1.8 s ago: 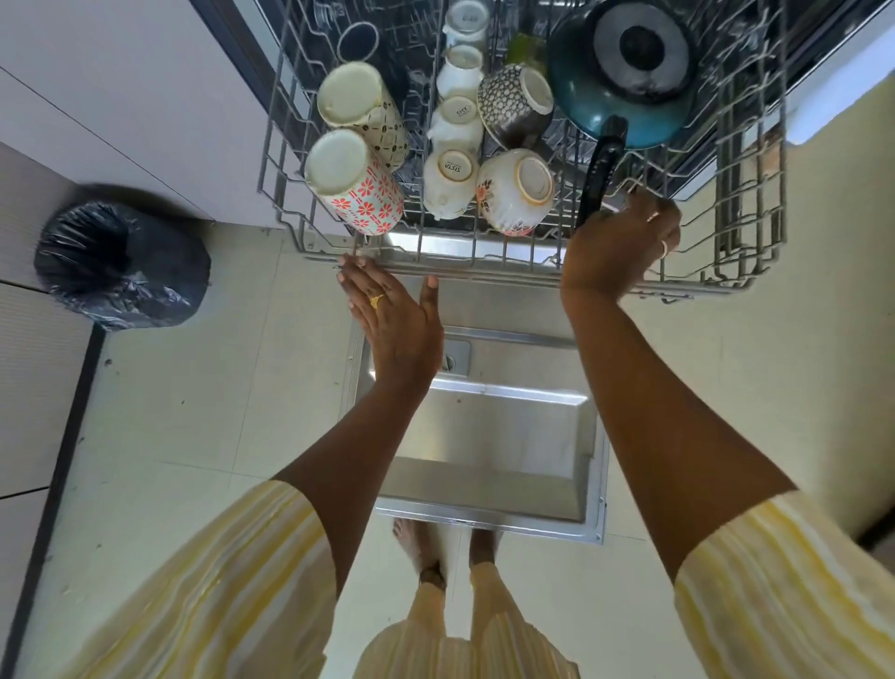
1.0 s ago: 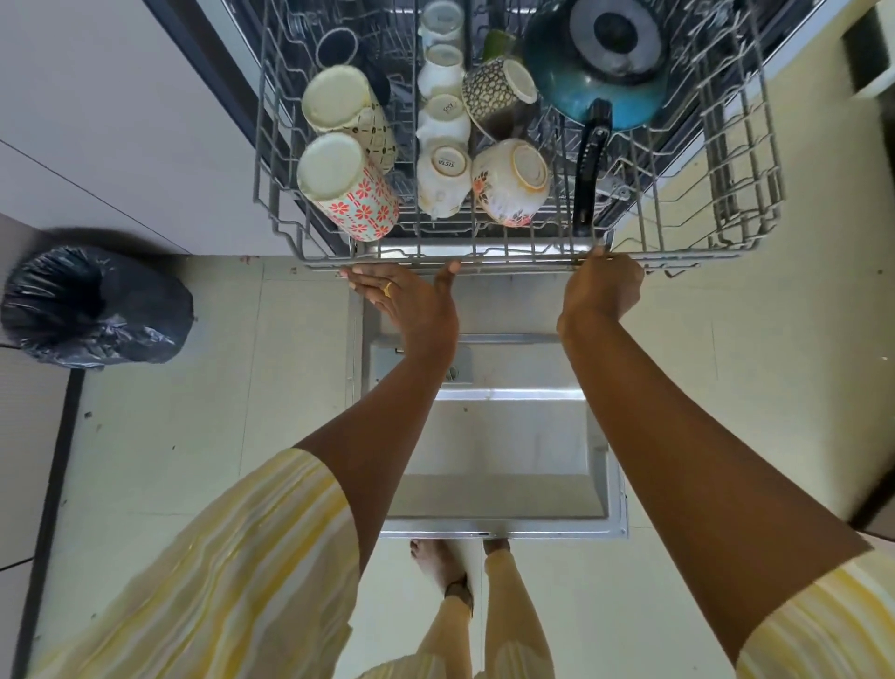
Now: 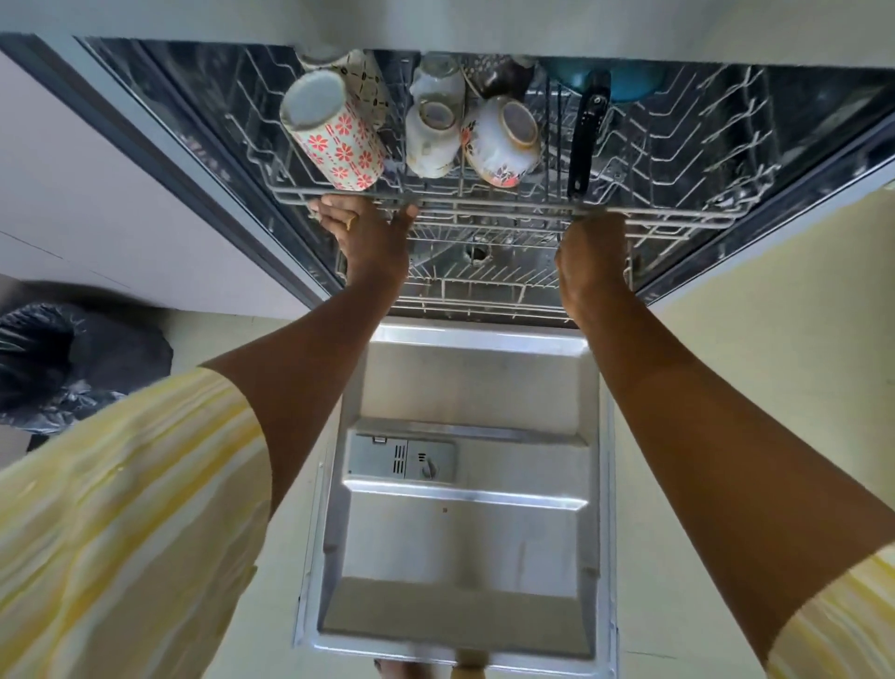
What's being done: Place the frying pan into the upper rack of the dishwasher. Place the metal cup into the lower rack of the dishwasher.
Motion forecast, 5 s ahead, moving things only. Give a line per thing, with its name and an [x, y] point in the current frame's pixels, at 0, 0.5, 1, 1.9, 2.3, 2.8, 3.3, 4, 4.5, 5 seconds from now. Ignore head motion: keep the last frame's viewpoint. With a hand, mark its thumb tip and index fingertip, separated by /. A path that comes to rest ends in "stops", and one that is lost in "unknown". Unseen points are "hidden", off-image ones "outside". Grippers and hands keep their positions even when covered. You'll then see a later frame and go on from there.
upper dishwasher rack with mugs: [503, 133] [498, 188] [498, 188] [498, 188] [498, 188] [498, 188] [498, 188] [498, 188] [498, 188] hidden
lower dishwasher wire rack: [489, 280] [489, 280] [478, 270] [474, 335] [472, 358] [474, 367] [471, 360] [471, 360] [471, 360] hidden
left hand: [412, 202]/[336, 192] [441, 303]/[432, 262] [442, 317]/[448, 283] [431, 481]/[438, 440] [428, 525]/[433, 483] [421, 543]/[429, 501] [343, 576]/[339, 532] outside outside outside
right hand: [581, 226]/[579, 230] [501, 317]/[507, 277] [507, 318]/[505, 290] [495, 489]/[492, 449] [487, 530]/[487, 490] [474, 547]/[482, 505] [369, 569]/[378, 520] outside outside outside

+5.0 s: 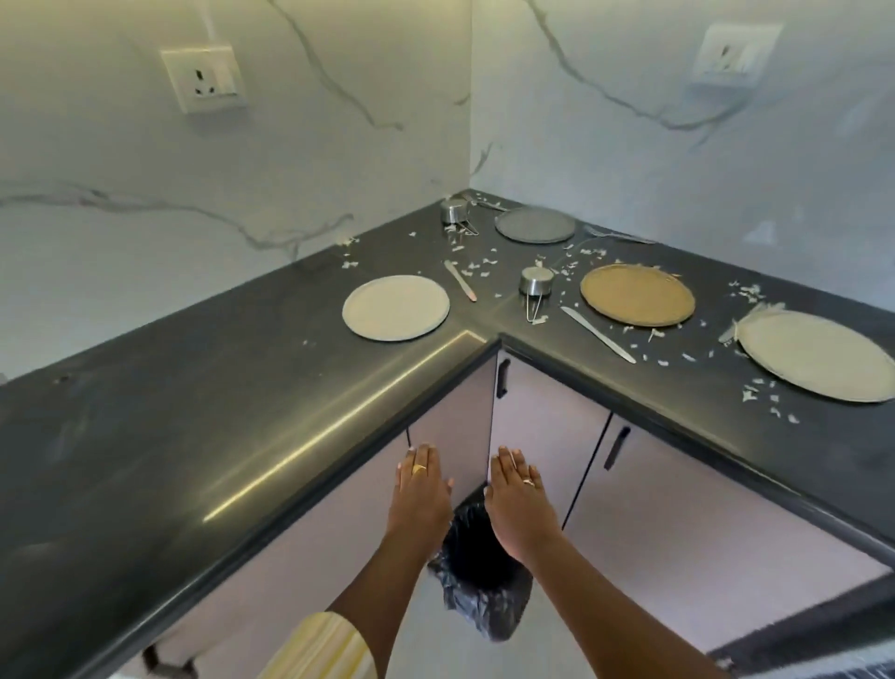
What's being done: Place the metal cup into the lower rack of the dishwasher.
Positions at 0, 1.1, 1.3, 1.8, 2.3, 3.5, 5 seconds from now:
smaller steel measuring cup: [536, 281] [532, 273] [524, 257] [517, 225] [518, 216] [513, 220] [695, 608]
larger steel measuring cup: [453, 211] [453, 211] [453, 211] [453, 211] [455, 210] [452, 216] [628, 554]
left hand: [448, 471]/[430, 437] [462, 279]/[456, 271] [472, 249]/[464, 244] [459, 219]/[455, 226] [455, 216]/[447, 221] [457, 224]/[459, 243] [612, 609]/[609, 586]
right hand: [490, 481]/[496, 442] [521, 292]/[547, 294] [521, 277]/[538, 278] [518, 246]/[529, 246] [518, 236]/[528, 234] [514, 241]/[528, 233] [678, 651]/[700, 654]

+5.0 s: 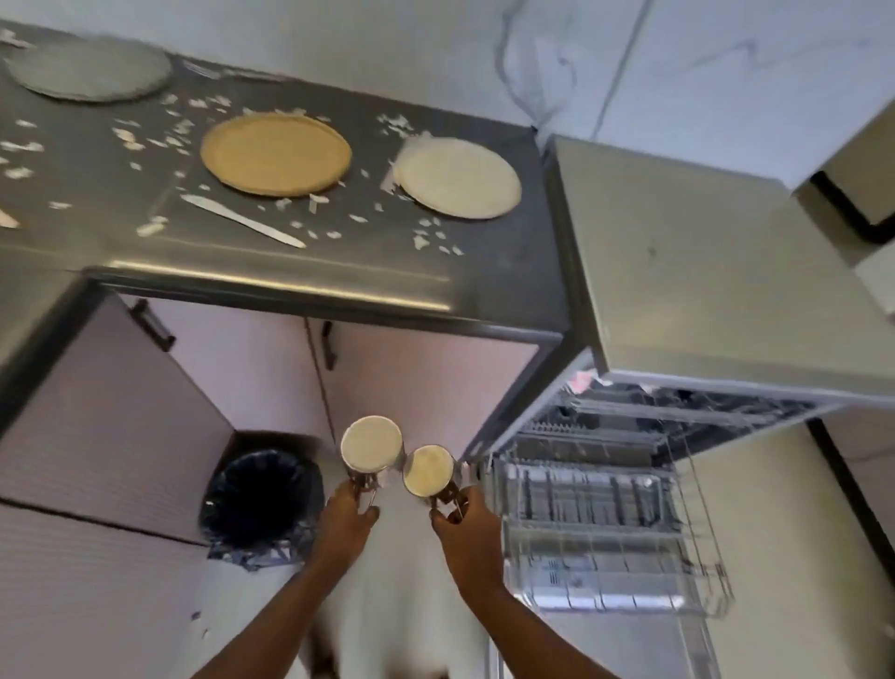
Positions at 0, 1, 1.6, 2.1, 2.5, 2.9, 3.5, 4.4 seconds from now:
smaller steel measuring cup: [429, 473] [621, 525] [595, 513] [597, 504] [590, 510] stops
larger steel measuring cup: [372, 448] [595, 485] [579, 481] stops
left hand: [373, 511]/[365, 489] [567, 504]/[562, 494] [551, 490]/[546, 476] [554, 490]/[545, 473] [558, 483]/[546, 480] [546, 487]/[542, 483] [542, 494]/[544, 481] [540, 497]/[547, 475]
right hand: [430, 513]/[446, 501] [593, 548]/[593, 539] [563, 516]/[570, 521] [571, 516]/[577, 518] [561, 517]/[563, 515] [572, 521]/[573, 520] [580, 506]/[587, 493] [578, 507]/[595, 499]

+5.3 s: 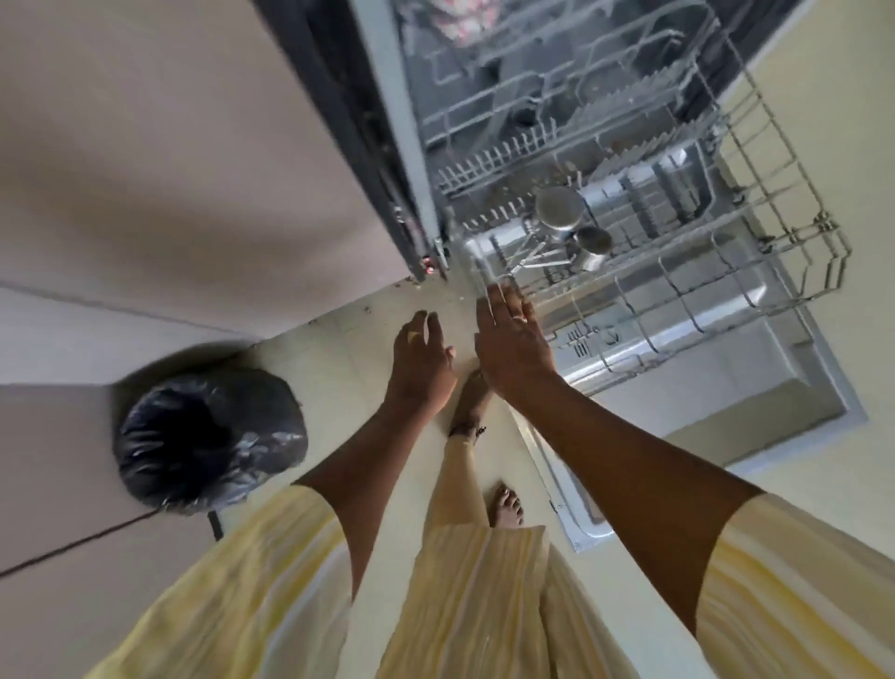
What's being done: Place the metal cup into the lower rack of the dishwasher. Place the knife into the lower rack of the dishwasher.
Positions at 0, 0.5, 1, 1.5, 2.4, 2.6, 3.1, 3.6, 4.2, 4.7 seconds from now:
left hand: [447, 369]/[429, 346] [155, 499]/[71, 453] outside unknown
right hand: [482, 324]/[485, 283] [75, 474]/[2, 378] outside outside outside outside outside outside outside unknown

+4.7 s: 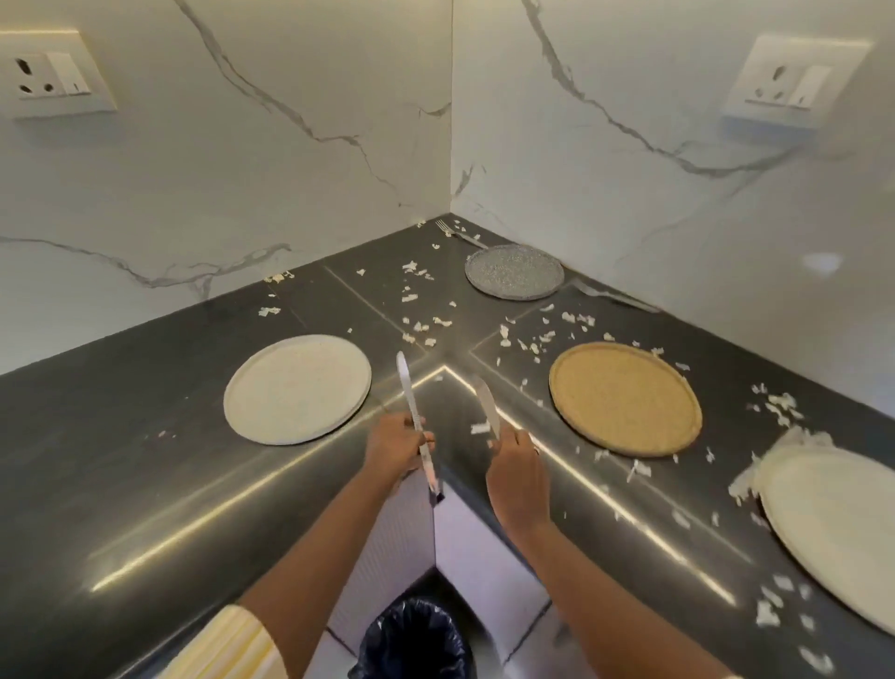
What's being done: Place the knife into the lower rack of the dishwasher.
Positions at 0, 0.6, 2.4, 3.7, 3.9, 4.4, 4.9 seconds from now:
steel table knife: [491, 413] outside outside hidden hidden hidden hidden
steel table knife: [417, 423] outside outside hidden hidden hidden hidden
left hand: [428, 441]/[427, 430] outside outside outside outside outside outside/[492, 654]
right hand: [498, 446]/[500, 431] outside outside outside outside outside outside

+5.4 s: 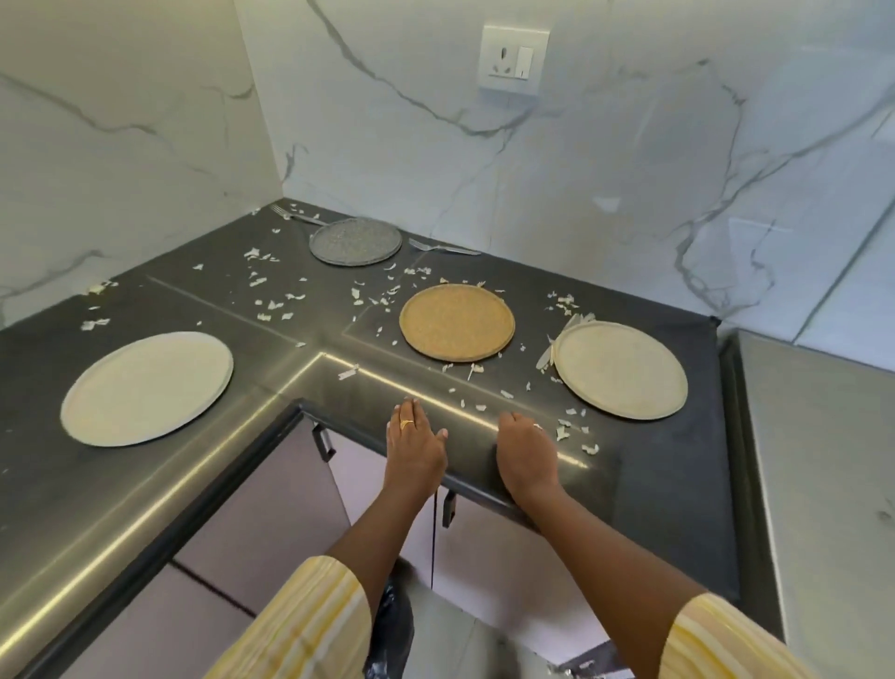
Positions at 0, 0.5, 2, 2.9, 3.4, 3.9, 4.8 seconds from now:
steel table knife: [557, 343] [561, 329] [530, 302] [445, 595] outside outside hidden
left hand: [440, 426]/[409, 394] [437, 371]/[408, 351] [434, 370]/[408, 353] [427, 634]/[398, 592] outside outside outside
right hand: [516, 430]/[504, 425] [540, 363]/[535, 360] [536, 319]/[532, 319] [469, 642]/[465, 628] outside outside outside

